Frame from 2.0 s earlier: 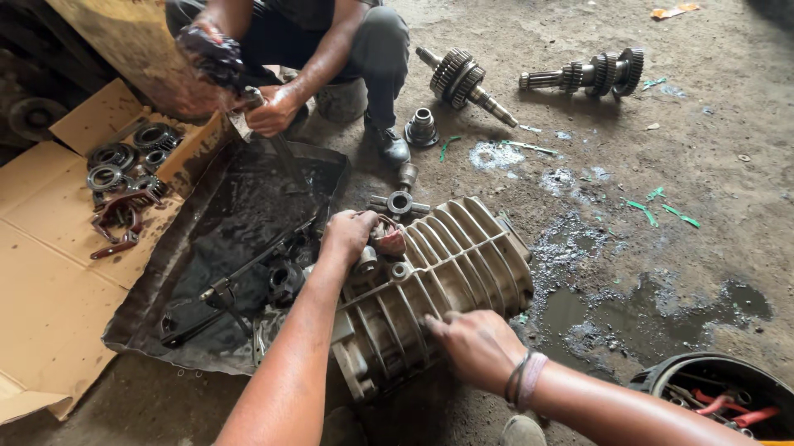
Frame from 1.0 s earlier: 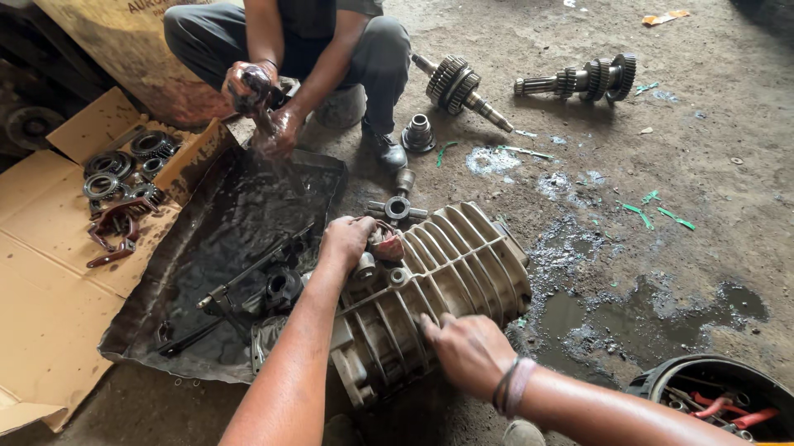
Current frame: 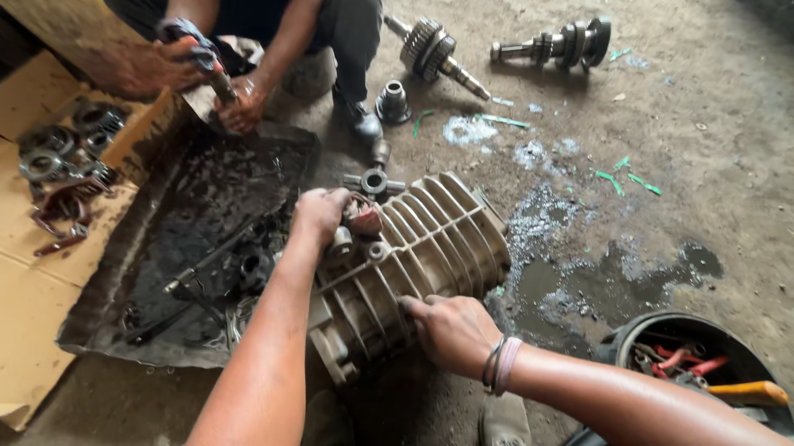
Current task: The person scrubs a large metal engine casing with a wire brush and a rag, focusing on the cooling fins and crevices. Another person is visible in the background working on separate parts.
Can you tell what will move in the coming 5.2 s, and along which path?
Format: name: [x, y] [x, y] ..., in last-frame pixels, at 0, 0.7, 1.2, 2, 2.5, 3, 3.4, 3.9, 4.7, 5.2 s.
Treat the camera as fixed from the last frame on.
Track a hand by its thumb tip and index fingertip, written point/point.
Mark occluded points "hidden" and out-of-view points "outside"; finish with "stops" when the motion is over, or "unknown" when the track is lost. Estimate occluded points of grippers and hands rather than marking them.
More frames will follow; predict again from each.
small metal scraper blade: hidden [418, 290] [420, 292] [416, 288] [415, 284] [416, 278] [427, 280] [429, 301] [429, 304] [415, 276]
dirty reddish rag: [362, 216] [366, 208] [369, 209] [370, 208] [373, 213] stops
left hand: [348, 192]/[339, 203] [349, 183]/[342, 194] [353, 184]/[343, 195] [353, 184]/[346, 195] [361, 191]/[353, 198] [367, 192]/[354, 195] [372, 195]/[355, 196] stops
right hand: [424, 327]/[406, 300] [422, 302]/[427, 310] [420, 300]/[426, 308] [422, 297]/[429, 304] [422, 286]/[428, 295] [424, 287]/[429, 296] [425, 291]/[432, 300] [431, 299]/[435, 307] [435, 306]/[443, 314] [423, 280]/[427, 288]

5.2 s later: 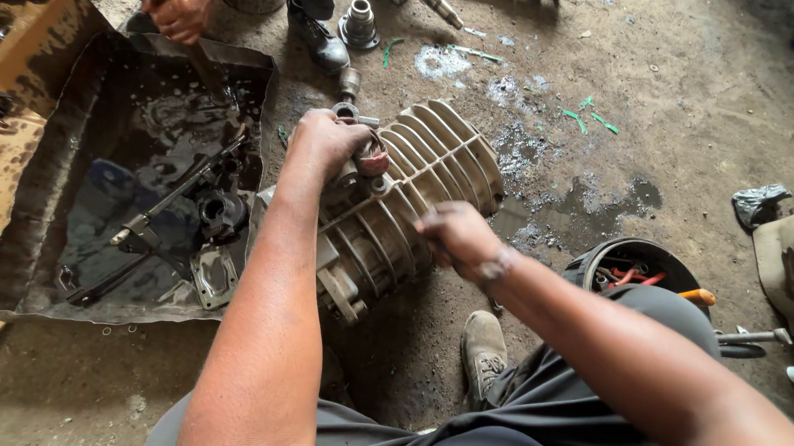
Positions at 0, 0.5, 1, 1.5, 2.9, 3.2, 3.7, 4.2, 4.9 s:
ribbed metal engine casing: [392, 208] [390, 209] [390, 204] [386, 206] [406, 198] [411, 203] [406, 209] [400, 210] [399, 194]
small metal scraper blade: [412, 219] [436, 229] [425, 249] [421, 233] [424, 258] [423, 262] [415, 247] hidden hidden
left hand: [367, 138]/[349, 137] [367, 136]/[346, 137] [365, 129]/[342, 128] [363, 128]/[341, 131] [367, 134]/[352, 125] [374, 133]/[354, 121] [372, 136]/[355, 128] [374, 132]/[352, 128] [376, 121]/[351, 115]
right hand: [420, 222]/[424, 231] [443, 241]/[446, 250] [430, 253]/[435, 267] [433, 245]/[440, 257] [423, 258]/[428, 273] [421, 257]/[431, 273] [416, 253]/[419, 270] [419, 250]/[428, 266] [419, 262]/[422, 276]

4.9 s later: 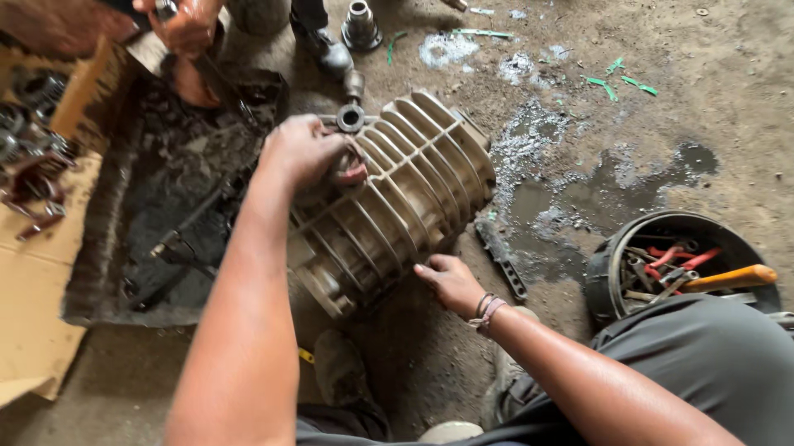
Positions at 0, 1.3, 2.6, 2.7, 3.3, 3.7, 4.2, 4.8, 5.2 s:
ribbed metal engine casing: [382, 202] [380, 205] [379, 198] [379, 199] [384, 204] [384, 201] [392, 198] [396, 194] [396, 193]

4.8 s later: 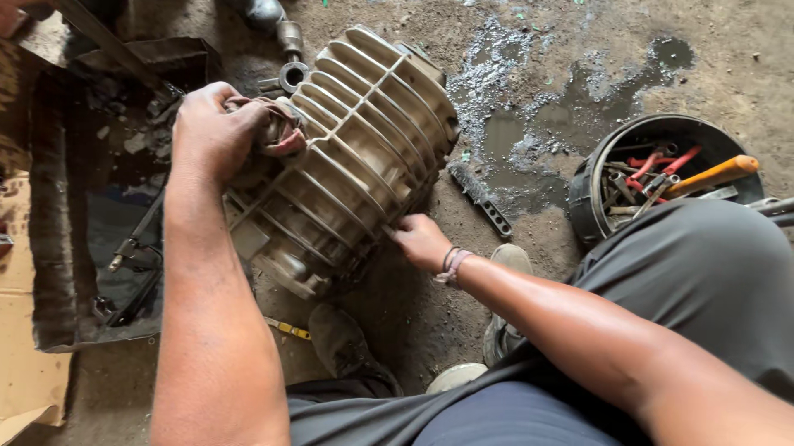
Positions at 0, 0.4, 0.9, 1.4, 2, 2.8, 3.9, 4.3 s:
right hand: [388, 229]/[399, 238] [388, 230]/[403, 238] [394, 239]/[405, 237] [392, 235]/[394, 238] [393, 228]/[397, 231] [375, 227]/[373, 244] [386, 228]/[390, 233] [400, 234]/[398, 233]

